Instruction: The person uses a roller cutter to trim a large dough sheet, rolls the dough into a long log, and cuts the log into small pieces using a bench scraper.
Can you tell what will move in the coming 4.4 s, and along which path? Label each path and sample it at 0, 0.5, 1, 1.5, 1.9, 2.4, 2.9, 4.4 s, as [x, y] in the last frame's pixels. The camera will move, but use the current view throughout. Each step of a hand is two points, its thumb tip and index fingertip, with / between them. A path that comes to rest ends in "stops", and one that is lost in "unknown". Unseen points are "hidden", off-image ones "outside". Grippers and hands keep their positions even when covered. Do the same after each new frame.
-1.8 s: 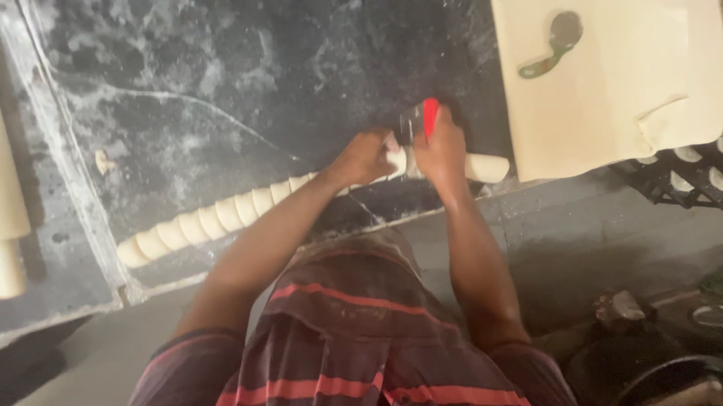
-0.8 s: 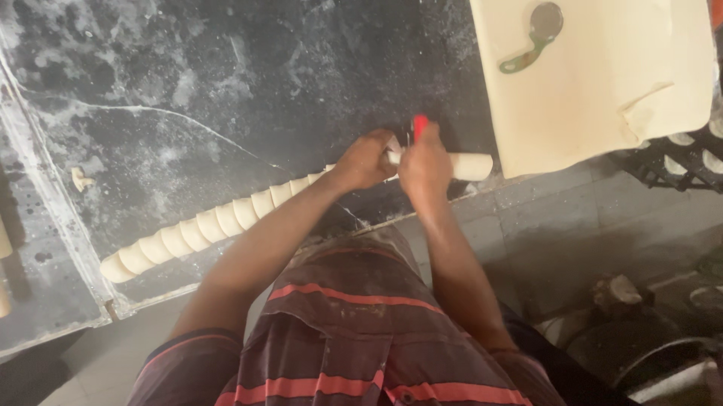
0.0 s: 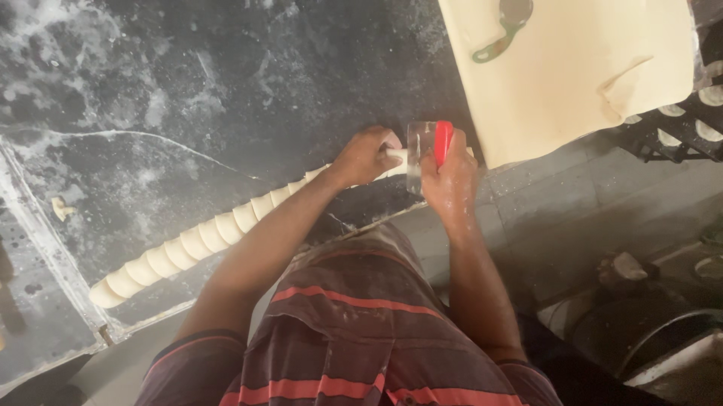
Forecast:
bench scraper with red handle: [428, 150] [425, 117] [445, 149] [430, 127] [481, 155] [474, 155] [462, 144] [470, 134]
shorter sliced dough log section: [391, 164] [389, 168] [405, 161] [400, 171] [432, 157] [433, 164] [353, 169] [354, 167]
left hand: [398, 161]/[394, 146] [396, 163]/[393, 148] [413, 160]/[410, 146] [413, 159]/[410, 145] [432, 157]/[440, 140] [440, 164]/[438, 149] [440, 164]/[437, 148] [454, 160]/[454, 141]
right hand: [431, 154]/[445, 129] [424, 130]/[438, 110] [447, 150]/[463, 128] [430, 135]/[445, 121] [483, 157]/[500, 137] [477, 159]/[497, 136] [463, 154]/[478, 138] [470, 139]/[483, 122]

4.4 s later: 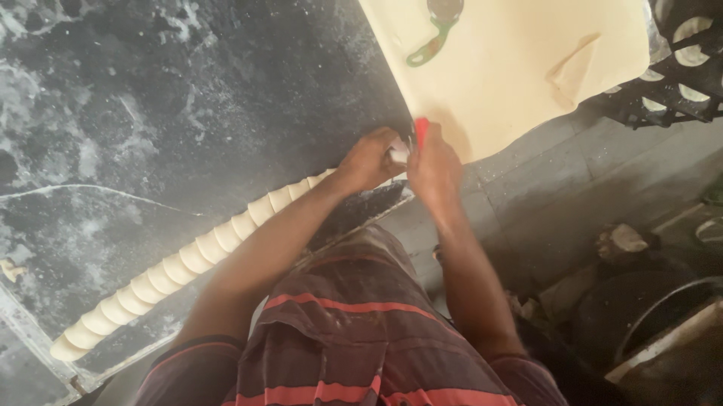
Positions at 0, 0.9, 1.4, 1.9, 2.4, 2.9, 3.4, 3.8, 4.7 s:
bench scraper with red handle: [419, 135] [460, 94] stops
longer sliced dough log section: [164, 276] [164, 276] [164, 276] [164, 276] [164, 276] [164, 276] [164, 276] [139, 294] [25, 353]
shorter sliced dough log section: [307, 186] [309, 196] [300, 185] [162, 219] outside outside stops
left hand: [405, 165]/[402, 146] [293, 234]/[253, 188] [272, 219]/[259, 185] [97, 282]/[91, 237] outside outside outside [47, 391]/[2, 357] outside
right hand: [417, 142]/[428, 123] [344, 211]/[351, 166] [332, 196]/[325, 162] [219, 217]/[205, 190] outside outside [35, 263]/[32, 243] [139, 332]/[95, 293] [22, 349]/[14, 328]

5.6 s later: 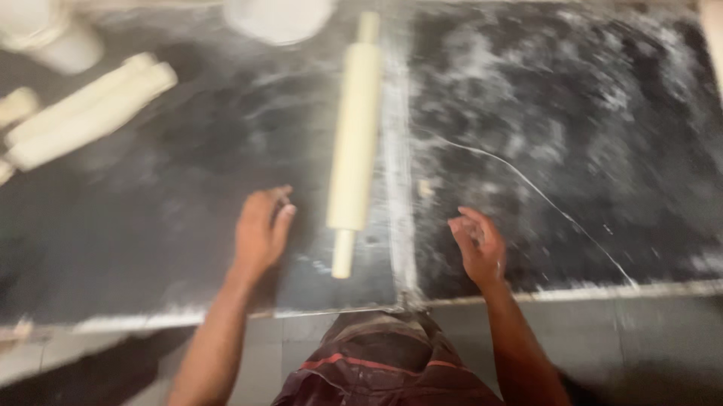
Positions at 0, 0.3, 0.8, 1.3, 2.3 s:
small dough end piece: outside outside outside [697, 284] outside
left hand: [291, 208]/[287, 189] [433, 272]/[438, 256] [590, 343]/[598, 324] [651, 281]/[669, 265] [722, 275]/[715, 263]
right hand: [455, 227]/[461, 209] [497, 313]/[508, 299] [603, 377]/[616, 365] [708, 323]/[718, 312] outside

